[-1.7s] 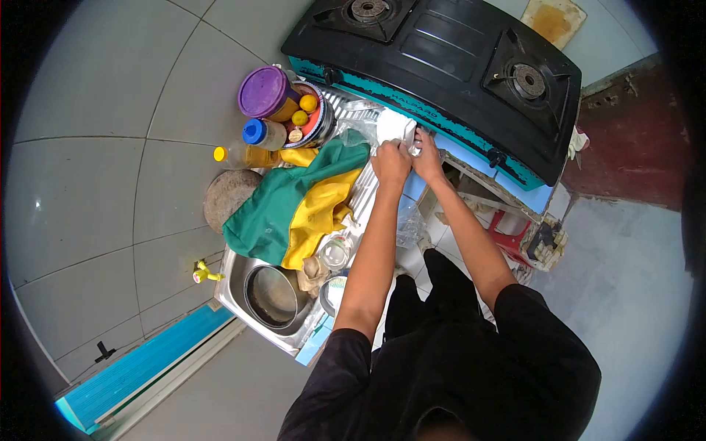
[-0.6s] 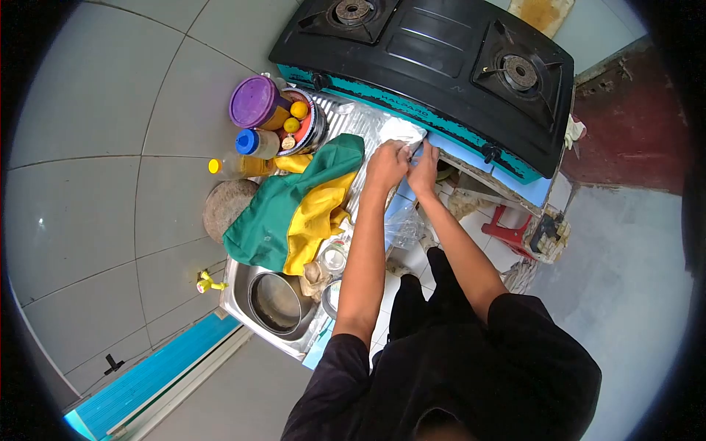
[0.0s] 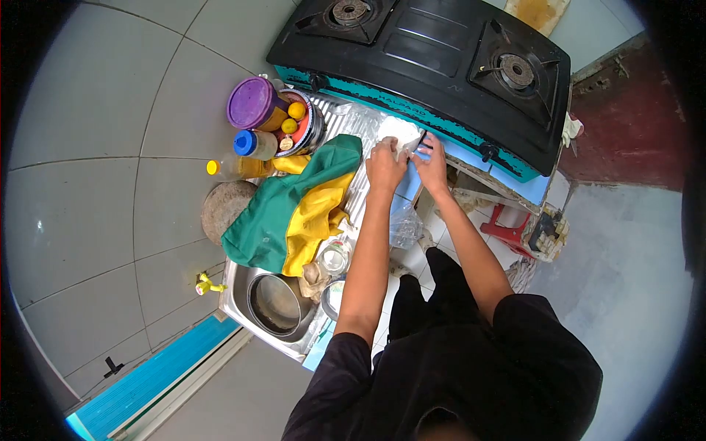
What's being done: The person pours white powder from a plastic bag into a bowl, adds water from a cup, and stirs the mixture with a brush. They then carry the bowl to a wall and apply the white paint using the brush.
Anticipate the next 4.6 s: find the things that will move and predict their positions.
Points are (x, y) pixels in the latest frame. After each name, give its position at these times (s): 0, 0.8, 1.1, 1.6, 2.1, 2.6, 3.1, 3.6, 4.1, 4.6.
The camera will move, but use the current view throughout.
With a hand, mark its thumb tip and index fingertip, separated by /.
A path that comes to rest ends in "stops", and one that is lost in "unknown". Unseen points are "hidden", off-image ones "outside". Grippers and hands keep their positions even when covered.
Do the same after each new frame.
paintbrush with red-tipped handle: hidden hidden (338, 311) (338, 311) (336, 309) (336, 311) (322, 322) (322, 330) stops
clear glass mug: (334, 258) (334, 258) (334, 258) (334, 258) (334, 258) (332, 253) (342, 262) (340, 299) (335, 304) (331, 303)
left hand: (404, 150)/(394, 143) (352, 260)/(351, 256) (311, 316)/(311, 314) (328, 339)/(328, 336) (330, 334)/(340, 332) (341, 334)/(347, 332) (321, 340)/(324, 337) stops
right hand: (411, 156)/(428, 133) (378, 231)/(376, 215) (347, 284)/(350, 271) (330, 280)/(333, 277) (326, 271)/(333, 269) (343, 263)/(350, 263) (365, 263)/(367, 259) (365, 288)/(364, 283) (362, 291)/(357, 287) (360, 290)/(354, 287)

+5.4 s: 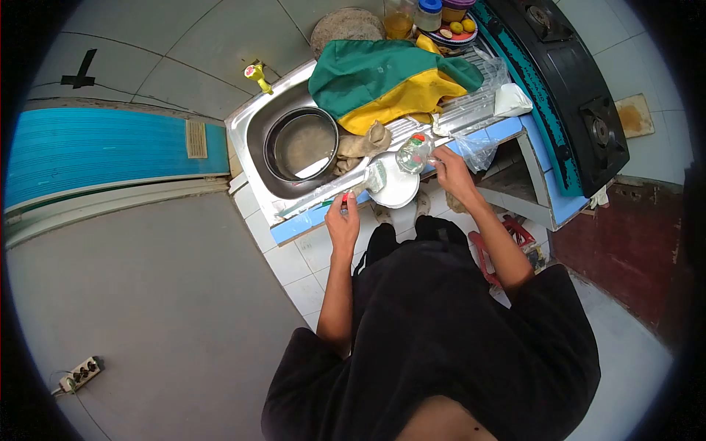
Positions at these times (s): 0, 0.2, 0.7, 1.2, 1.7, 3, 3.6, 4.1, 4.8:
paintbrush with red-tipped handle: (370, 181) (370, 180) (369, 180) (374, 173) (384, 166) (396, 177) (394, 177) (391, 168) (385, 176)
clear glass mug: (415, 153) (416, 148) (407, 127) stops
left hand: (352, 194)/(350, 194) (353, 196)/(350, 195) (354, 199)/(350, 195) (368, 184)/(363, 177) (387, 174)/(383, 166) (398, 177)/(396, 173) (395, 179)/(392, 174) (397, 167)/(391, 166) (382, 167)/(375, 167)
right hand: (437, 162)/(434, 156) (435, 155)/(436, 151) (419, 133)/(417, 136) (412, 132)/(411, 133) (421, 161)/(434, 149) (416, 191)/(414, 188) stops

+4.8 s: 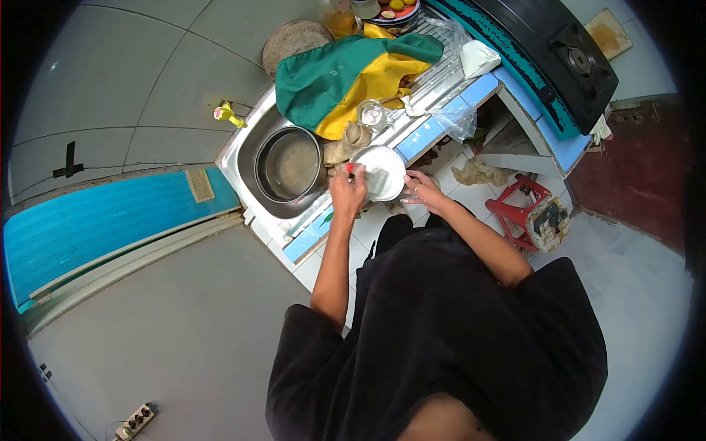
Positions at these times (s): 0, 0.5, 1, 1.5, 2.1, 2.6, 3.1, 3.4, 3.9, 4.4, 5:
paintbrush with red-tipped handle: (367, 173) (375, 167) (372, 163) (374, 163) (376, 162) (385, 178) (380, 180) (360, 163) (364, 164) (378, 171) (374, 164)
left hand: (360, 166)/(355, 168) (369, 161)/(365, 163) (362, 158)/(359, 160) (364, 158)/(362, 159) (370, 159)/(368, 158) (384, 182)/(385, 175) (378, 181)/(379, 178) (355, 161)/(351, 158) (359, 158)/(356, 155) (374, 164)/(372, 162) (371, 159)/(369, 159)

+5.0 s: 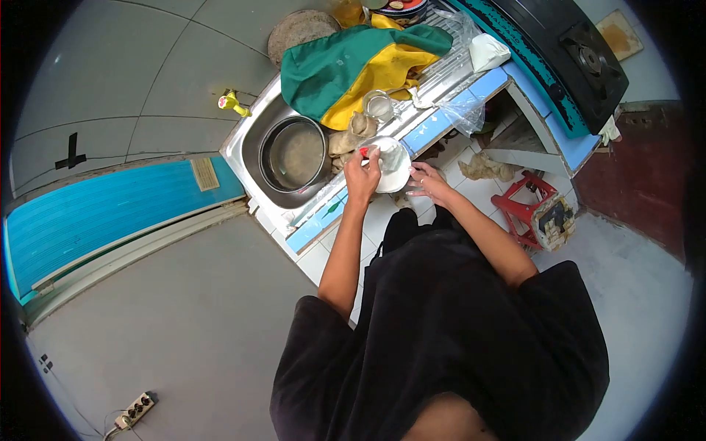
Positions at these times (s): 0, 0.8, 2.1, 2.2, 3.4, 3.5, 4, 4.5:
paintbrush with red-tipped handle: (379, 155) (362, 155) (376, 152) (368, 153) (379, 157) (370, 153) (378, 155) (372, 170)
left hand: (376, 150)/(374, 151) (359, 153)/(356, 153) (377, 154)/(375, 150) (366, 158)/(365, 153) (381, 157)/(380, 154) (368, 156)/(367, 153) (378, 158)/(376, 154) (368, 176)/(366, 171)

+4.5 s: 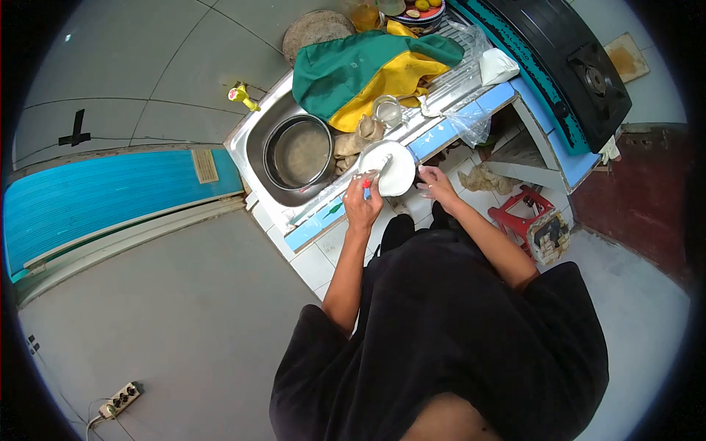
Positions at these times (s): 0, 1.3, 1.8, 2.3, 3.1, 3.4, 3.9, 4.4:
paintbrush with red-tipped handle: (378, 173) (362, 174) (364, 175) (364, 174) (363, 172) (373, 165) (395, 182) (374, 167)
clear glass mug: (387, 111) (398, 126) (391, 138) (387, 139) (391, 114) stops
left hand: (374, 179)/(373, 174) (356, 179)/(352, 175) (357, 180)/(352, 176) (356, 179)/(351, 176) (357, 179)/(353, 174) (375, 174)/(373, 165) (393, 189)/(394, 181) (371, 169)/(370, 164)
right hand: (420, 169)/(422, 169) (422, 133)/(421, 128) (419, 142)/(413, 138) (417, 140)/(411, 135) (404, 124)/(405, 123) (408, 127)/(414, 119) (414, 169)/(416, 170) (411, 172)/(409, 173)

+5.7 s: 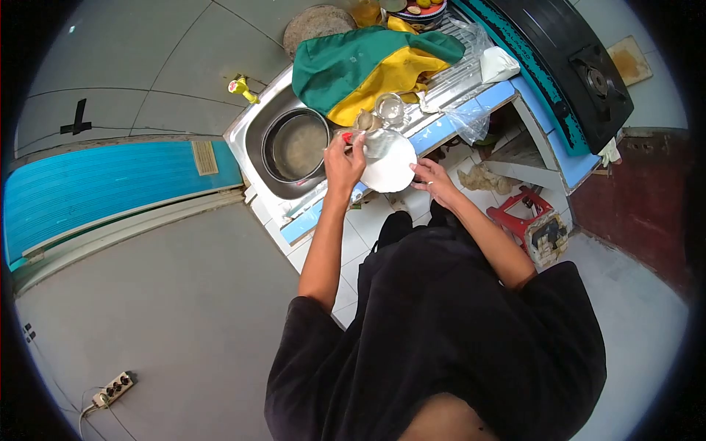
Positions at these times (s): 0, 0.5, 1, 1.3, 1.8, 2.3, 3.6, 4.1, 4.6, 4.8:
paintbrush with red-tipped handle: (368, 143) (378, 153) (374, 160) (357, 145) (374, 155) (365, 143) (408, 141) (493, 184) (572, 238) (571, 290)
bowl of white paint: (386, 162) (384, 162) (380, 157) (380, 155) (380, 154) (378, 156) (413, 147) (485, 176) (561, 249) (573, 280)
left hand: (361, 136)/(358, 136) (369, 144)/(366, 144) (361, 150)/(358, 152) (346, 138)/(343, 141) (365, 139)/(361, 145) (366, 141)/(360, 139) (408, 147)/(405, 138) (483, 187)/(493, 180) (564, 237)/(574, 238) (569, 280)/(576, 286)
right hand: (413, 165)/(411, 164) (410, 165)/(408, 164) (408, 163)/(406, 163) (410, 160)/(407, 159) (409, 156)/(406, 157) (404, 157)/(401, 160) (439, 157)/(435, 156) (495, 190)/(485, 186) (548, 259)/(539, 248) (555, 289)/(547, 277)

